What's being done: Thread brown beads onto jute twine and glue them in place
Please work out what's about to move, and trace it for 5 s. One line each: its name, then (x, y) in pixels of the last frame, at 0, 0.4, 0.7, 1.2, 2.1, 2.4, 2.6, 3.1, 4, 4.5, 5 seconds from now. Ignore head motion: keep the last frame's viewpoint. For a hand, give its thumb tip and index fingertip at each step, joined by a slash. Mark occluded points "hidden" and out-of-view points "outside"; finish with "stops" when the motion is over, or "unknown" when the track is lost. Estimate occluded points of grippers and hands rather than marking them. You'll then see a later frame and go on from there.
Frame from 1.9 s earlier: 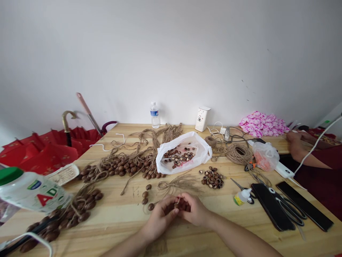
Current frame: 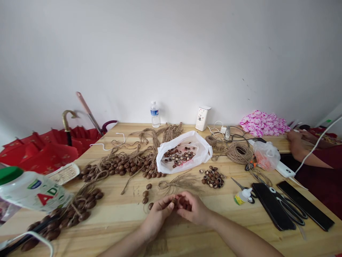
left hand: (176, 203)/(180, 198) (174, 204)/(178, 195) (177, 205)/(181, 198) (176, 206)/(180, 199) (179, 209)/(178, 201) (177, 204)/(179, 200) (177, 204)/(178, 200) (177, 205)/(178, 199) stops
right hand: (176, 212)/(176, 200) (177, 210)/(176, 202) (176, 211)/(179, 206) (177, 211)/(182, 210) (180, 210)/(177, 206) (181, 209)/(180, 202) (181, 210)/(179, 202) (181, 209)/(180, 201) (180, 208)/(179, 205) (180, 207)/(178, 200) (179, 206)/(177, 200)

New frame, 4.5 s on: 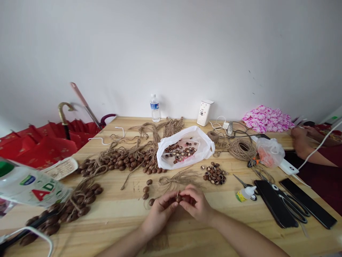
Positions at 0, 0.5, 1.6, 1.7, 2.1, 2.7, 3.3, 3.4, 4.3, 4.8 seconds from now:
left hand: (179, 203)/(182, 193) (179, 203)/(181, 192) (180, 202)/(183, 197) (179, 203)/(183, 198) (180, 203)/(182, 200) (177, 196)/(176, 203) (179, 199)/(176, 207) (179, 198)/(175, 209) (180, 210)/(185, 197) (177, 204)/(181, 198)
right hand: (182, 203)/(180, 197) (180, 203)/(179, 197) (180, 204)/(179, 197) (179, 205)/(179, 198) (179, 205)/(179, 199) (183, 206)/(178, 199) (181, 210)/(179, 202) (182, 209)/(180, 202) (182, 210)/(180, 203) (211, 213)/(203, 200)

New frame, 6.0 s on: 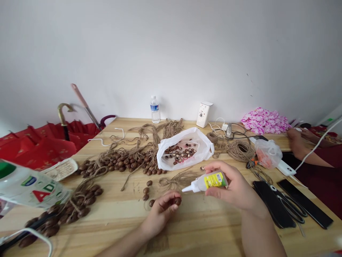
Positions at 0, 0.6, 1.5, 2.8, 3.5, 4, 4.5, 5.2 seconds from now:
small glue bottle with yellow label: (208, 182) (195, 181) (192, 181) (192, 182) (186, 180) (188, 177) stops
left hand: (178, 204)/(181, 198) (176, 202)/(179, 194) stops
right hand: (204, 191)/(204, 170) (190, 181)/(191, 171) (187, 183)/(189, 174) (185, 183)/(189, 174) (178, 187)/(182, 177) (182, 177)/(184, 172) stops

